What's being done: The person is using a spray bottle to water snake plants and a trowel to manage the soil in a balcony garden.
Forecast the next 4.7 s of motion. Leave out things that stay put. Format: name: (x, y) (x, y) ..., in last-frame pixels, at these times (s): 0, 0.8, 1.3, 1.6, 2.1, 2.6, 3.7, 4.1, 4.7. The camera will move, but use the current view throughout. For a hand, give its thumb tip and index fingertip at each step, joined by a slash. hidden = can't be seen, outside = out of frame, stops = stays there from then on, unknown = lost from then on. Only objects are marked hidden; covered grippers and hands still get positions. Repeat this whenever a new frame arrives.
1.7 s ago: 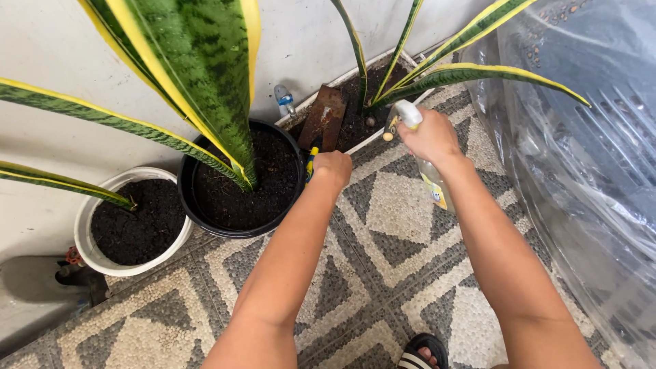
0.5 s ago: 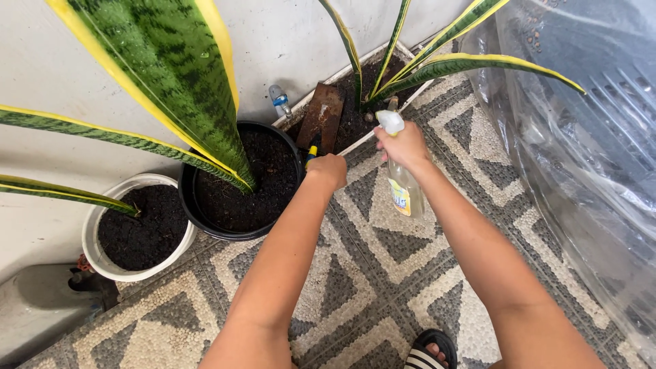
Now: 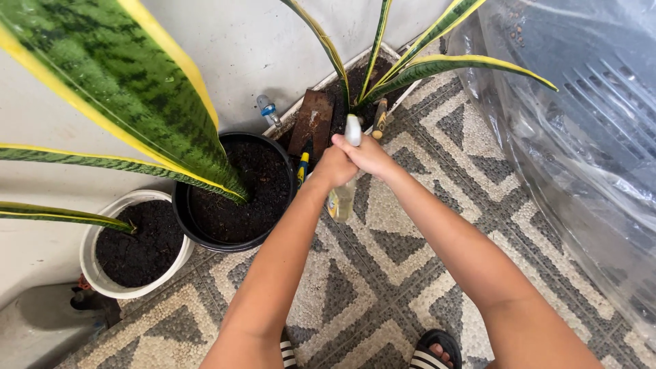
clear spray bottle with white and yellow nozzle: (344, 176) (311, 163) (308, 168) (307, 166) (312, 167) (312, 168) (317, 163) (331, 160) (345, 164)
left hand: (361, 166)/(356, 147) (321, 128)/(311, 132) (317, 129)/(305, 135) (318, 132)/(307, 135) (326, 135)/(315, 134) (326, 136)/(315, 136) (332, 140)/(322, 138) (352, 144)/(340, 144) (369, 148)/(346, 148)
right hand: (335, 138)/(339, 144) (350, 179)/(371, 160) (357, 176)/(369, 160) (360, 174)/(372, 162) (359, 175)/(372, 165) (359, 175)/(372, 166) (359, 176)/(372, 164) (359, 182)/(375, 170) (348, 189)/(345, 171)

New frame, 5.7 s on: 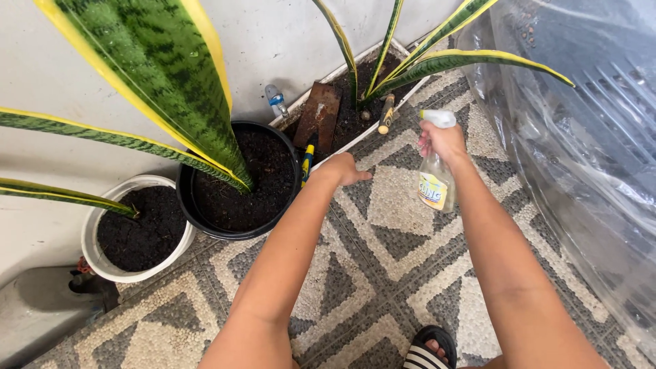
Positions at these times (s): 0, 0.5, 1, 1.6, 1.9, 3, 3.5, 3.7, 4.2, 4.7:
clear spray bottle with white and yellow nozzle: (437, 166) (431, 155) (430, 156) (412, 167) (395, 171) (358, 205) (370, 169) (383, 153) (379, 139) (370, 148)
left hand: (372, 178)/(346, 172) (378, 184)/(357, 176) (385, 163)/(375, 146) (356, 192)/(345, 179) (358, 192)/(344, 187) (336, 187)/(332, 185) (350, 191)/(350, 189) (343, 191)/(346, 184) (345, 195)/(348, 189) (350, 199)/(350, 193)
right hand: (421, 124)/(422, 126) (428, 106)/(427, 112) (426, 110)/(423, 114) (386, 116)/(389, 127) (361, 130)/(363, 134) (325, 175)/(318, 177) (351, 130)/(337, 128) (363, 109)/(356, 120) (343, 111)/(354, 108) (334, 137)/(352, 129)

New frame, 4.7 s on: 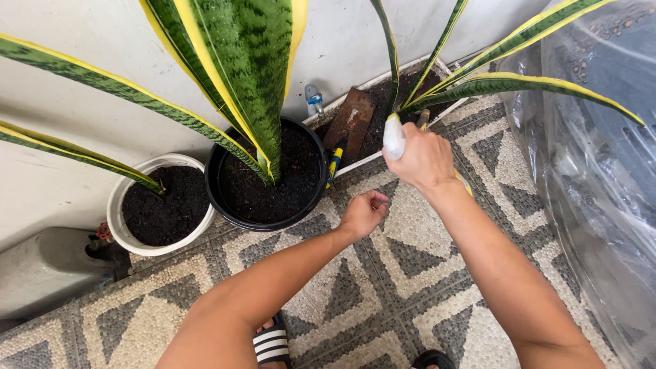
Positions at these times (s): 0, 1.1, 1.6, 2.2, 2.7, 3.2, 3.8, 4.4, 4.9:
clear spray bottle with white and yellow nozzle: (420, 159) (455, 162) (473, 178) (486, 180) (495, 180) (582, 242) (470, 206) (430, 170) (455, 121)
left hand: (385, 207)/(385, 202) (382, 212)/(381, 207) (389, 197)/(390, 192) (387, 189)/(386, 184) (400, 198)/(399, 194) (416, 196)/(414, 192) (399, 197)/(396, 192) (390, 191)/(388, 186) (379, 185)/(380, 179)
right hand: (386, 143)/(404, 138) (441, 110)/(437, 111) (452, 143)/(457, 144) (464, 145)/(481, 141) (474, 140)/(508, 134) (563, 200)/(595, 195) (448, 169)/(456, 162) (420, 137)/(421, 136) (458, 69)/(460, 72)

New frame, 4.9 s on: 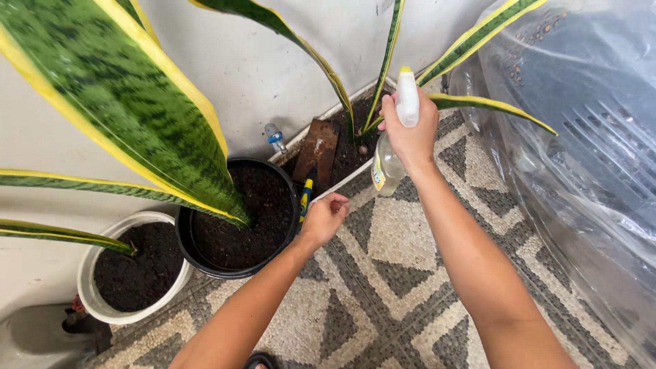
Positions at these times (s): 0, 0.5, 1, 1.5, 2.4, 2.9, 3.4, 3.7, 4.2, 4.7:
clear spray bottle with white and yellow nozzle: (395, 141) (393, 150) (398, 196) (347, 223) (306, 233) (307, 236) (310, 236) (308, 233) stops
left hand: (346, 207)/(346, 202) (346, 210)/(343, 206) (350, 215)/(348, 211) (362, 214)/(350, 193) (319, 203)/(316, 216) (326, 211)/(321, 218) (327, 207)/(320, 208) (325, 207)/(316, 205) (324, 200)/(318, 197) (326, 202)/(319, 199)
right hand: (386, 97)/(390, 99) (384, 104)/(386, 106) (377, 155)/(378, 153) (325, 186)/(339, 177) (377, 218)/(392, 206) (357, 214)/(367, 200) (362, 213)/(371, 198) stops

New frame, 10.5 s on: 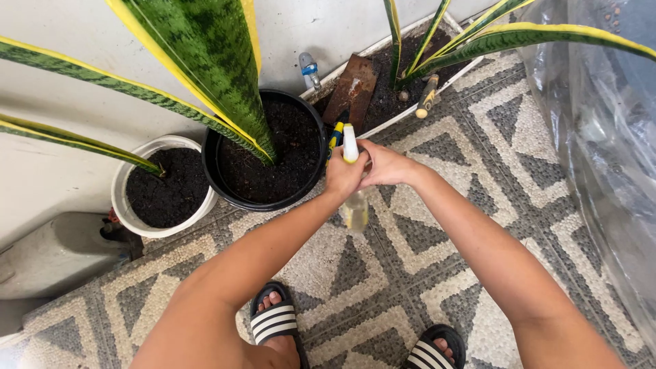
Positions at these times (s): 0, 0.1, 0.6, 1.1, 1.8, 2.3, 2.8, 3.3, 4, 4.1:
clear spray bottle with white and yellow nozzle: (354, 184) (360, 183) (355, 150) (348, 195) (343, 202) (346, 206) (343, 205) (363, 205) (358, 203) (358, 201)
left hand: (368, 154)/(355, 152) (365, 150)/(346, 151) (355, 202)/(325, 182) (365, 206)/(366, 194) (358, 243)/(339, 238) (367, 244)/(351, 235) (325, 259)/(318, 247) (360, 278)/(354, 262) (392, 239)/(388, 221) (393, 238)/(391, 221)
right hand: (359, 189)/(349, 143) (362, 179)/(345, 143) (335, 137)/(336, 127) (323, 200)/(312, 186) (310, 205)/(319, 201) (298, 218)/(308, 203) (295, 218)/(306, 201) (315, 214)/(327, 199) (318, 206)/(331, 196) (312, 202)/(328, 190)

